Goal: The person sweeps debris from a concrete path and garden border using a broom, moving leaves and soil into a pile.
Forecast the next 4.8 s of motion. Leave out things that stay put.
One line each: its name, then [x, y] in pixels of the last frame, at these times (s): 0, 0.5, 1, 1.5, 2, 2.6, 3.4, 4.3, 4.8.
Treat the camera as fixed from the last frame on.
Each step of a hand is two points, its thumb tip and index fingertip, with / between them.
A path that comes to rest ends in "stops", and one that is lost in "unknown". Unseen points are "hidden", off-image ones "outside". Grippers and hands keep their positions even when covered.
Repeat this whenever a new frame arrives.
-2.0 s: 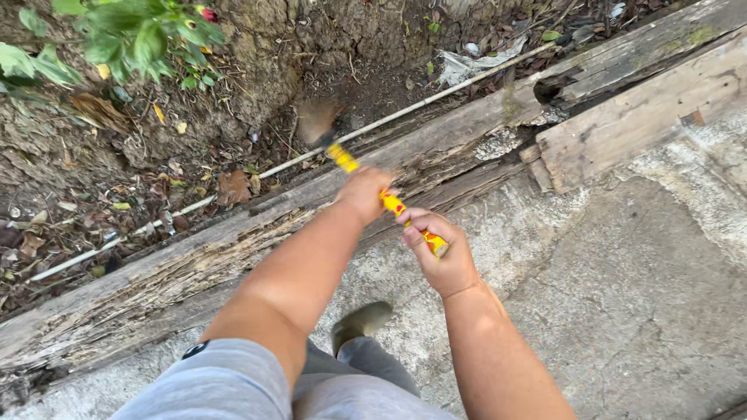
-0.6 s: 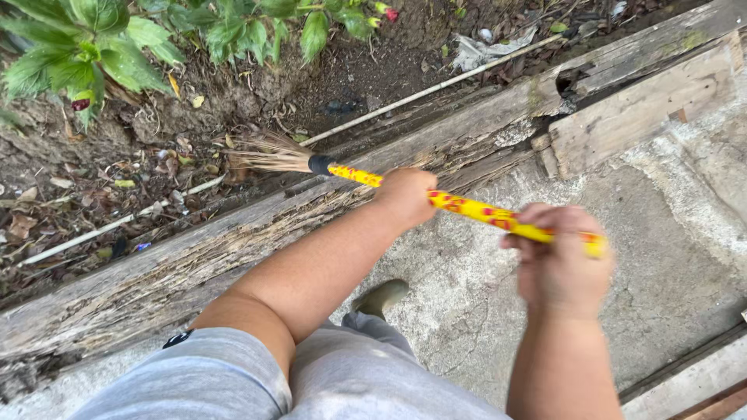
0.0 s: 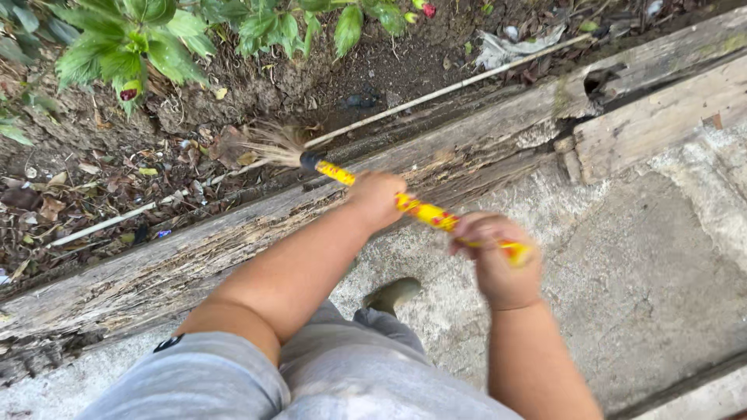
stick broom with yellow flowered handle: [356, 182] [353, 184] [435, 206] [442, 211] [417, 215] [352, 195] [411, 205] [314, 236] [311, 280]
left hand: [409, 200]/[394, 203] [377, 204]/[377, 197] [461, 201]/[437, 204] [459, 202]/[436, 209] [436, 208]/[417, 214] [411, 202]/[394, 209] [430, 197]/[413, 201] [347, 249]/[343, 244] [340, 262]/[328, 263]
right hand: [484, 232]/[475, 235] [419, 236]/[417, 241] [492, 272]/[492, 277] [592, 274]/[564, 281] [587, 265]/[556, 276] [529, 236]/[506, 247] [516, 270]/[500, 275] [398, 281]/[392, 284] [320, 343]/[322, 351]

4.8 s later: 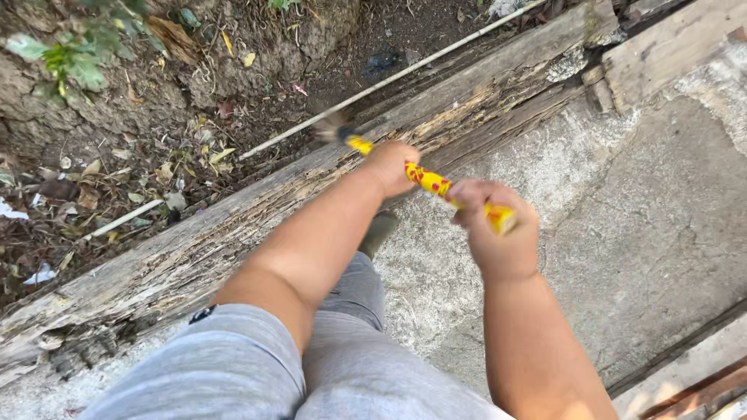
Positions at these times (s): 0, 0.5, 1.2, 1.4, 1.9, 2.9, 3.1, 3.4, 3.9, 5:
stick broom with yellow flowered handle: [409, 170] [390, 185] [353, 179] [345, 166] [307, 173] [315, 184] [312, 156] [226, 182] [299, 147] [233, 199]
left hand: [417, 174]/[406, 176] [407, 179]/[400, 179] [373, 182]/[367, 185] [404, 173]/[388, 182] [351, 191]/[345, 188] [364, 184]/[341, 190] [366, 158]/[345, 162] [294, 196]/[280, 200] [349, 157]/[335, 156] [294, 197]/[273, 206]
right hand: [463, 186]/[460, 203] [455, 200]/[448, 208] [405, 179]/[396, 194] [523, 160]/[486, 196] [394, 162]/[378, 178] [448, 248]/[424, 259] [342, 207]/[348, 216] [319, 199]/[311, 212] [292, 205]/[293, 199] [307, 257]/[299, 262]

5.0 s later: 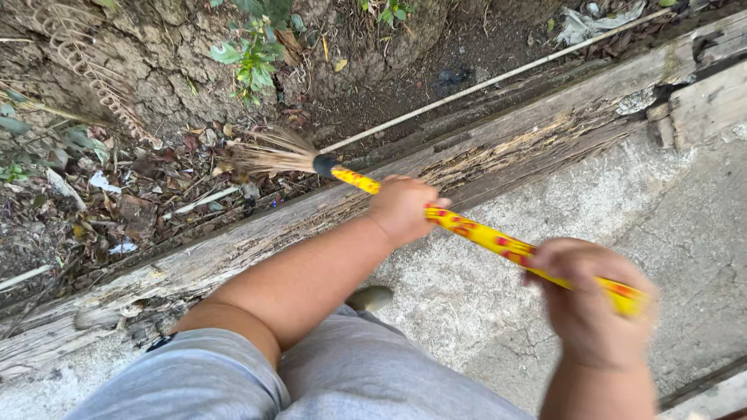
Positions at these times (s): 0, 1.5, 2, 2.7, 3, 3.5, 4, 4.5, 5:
stick broom with yellow flowered handle: [428, 211] [418, 218] [409, 218] [422, 219] [385, 218] [401, 203] [411, 227] [349, 236] [337, 266]
left hand: [446, 210]/[423, 215] [440, 211]/[421, 220] [430, 219]/[417, 221] [433, 222]/[424, 221] [399, 222]/[392, 219] [425, 204]/[407, 204] [428, 223]/[409, 225] [365, 232]/[351, 235] [360, 256]/[345, 257]
right hand: [587, 278]/[567, 280] [527, 234]/[516, 251] [558, 247]/[545, 259] [588, 282]/[566, 288] [448, 262]/[444, 270] [440, 277]/[442, 275] [529, 313]/[516, 317] [424, 300]/[420, 304] [390, 326]/[387, 330]

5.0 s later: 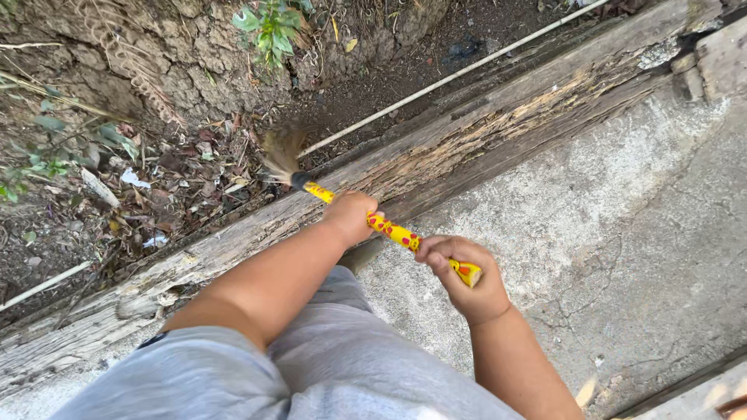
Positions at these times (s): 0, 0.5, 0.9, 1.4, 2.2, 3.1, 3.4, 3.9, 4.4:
stick broom with yellow flowered handle: [368, 217] [385, 255] [361, 274] [351, 271] [270, 258] [269, 278] [274, 247] [261, 264] [231, 255]
left hand: [387, 216]/[372, 217] [409, 236]/[394, 241] [404, 239]/[383, 243] [400, 241]/[382, 244] [313, 251]/[306, 247] [334, 259]/[319, 261] [319, 239]/[312, 234] [330, 246]/[314, 246] [265, 253]/[264, 250]
right hand: [428, 258]/[426, 263] [410, 341]/[410, 341] [405, 398]/[405, 391] [397, 414]/[398, 411] [272, 331]/[275, 338] [269, 413]/[274, 408] [259, 333]/[265, 340] outside [270, 307]/[269, 309]

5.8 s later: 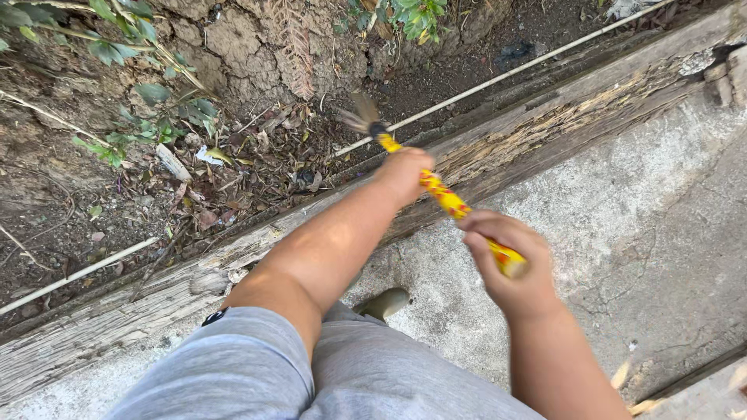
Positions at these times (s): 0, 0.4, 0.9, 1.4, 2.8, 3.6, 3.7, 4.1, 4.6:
stick broom with yellow flowered handle: [425, 177] [439, 204] [398, 206] [419, 213] [452, 220] [486, 218] [455, 210] [463, 227] [439, 220]
left hand: [429, 182]/[426, 176] [451, 202]/[435, 202] [399, 212]/[396, 208] [420, 221]/[417, 215] [447, 225]/[444, 221] [498, 216]/[478, 218] [468, 209]/[453, 210] [471, 223]/[456, 225] [439, 227]/[435, 220]
right hand: [470, 235]/[468, 234] [606, 261]/[584, 264] [520, 236]/[507, 237] [499, 238]/[490, 243] [609, 269]/[584, 280] [642, 300]/[615, 306] [523, 274]/[519, 279] [633, 299]/[606, 308] [578, 267]/[564, 272]

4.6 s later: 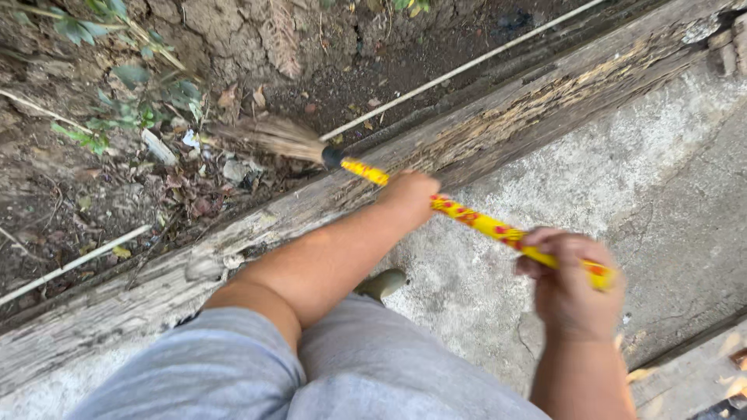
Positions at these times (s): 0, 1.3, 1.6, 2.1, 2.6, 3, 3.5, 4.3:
stick broom with yellow flowered handle: [431, 201] [488, 208] [442, 198] [442, 192] [454, 199] [460, 206] [439, 207] [391, 236]
left hand: [432, 208]/[428, 201] [502, 205]/[482, 210] [441, 203]/[441, 198] [443, 196]/[437, 190] [461, 201]/[455, 198] [474, 203]/[456, 203] [448, 209]/[438, 206] [425, 218]/[404, 225]
right hand: [570, 245]/[556, 251] [669, 301]/[639, 305] [512, 239]/[507, 244] [488, 240]/[487, 244] [541, 269]/[537, 278] [613, 283]/[591, 287] [610, 286]/[582, 291] [458, 307]/[458, 301]

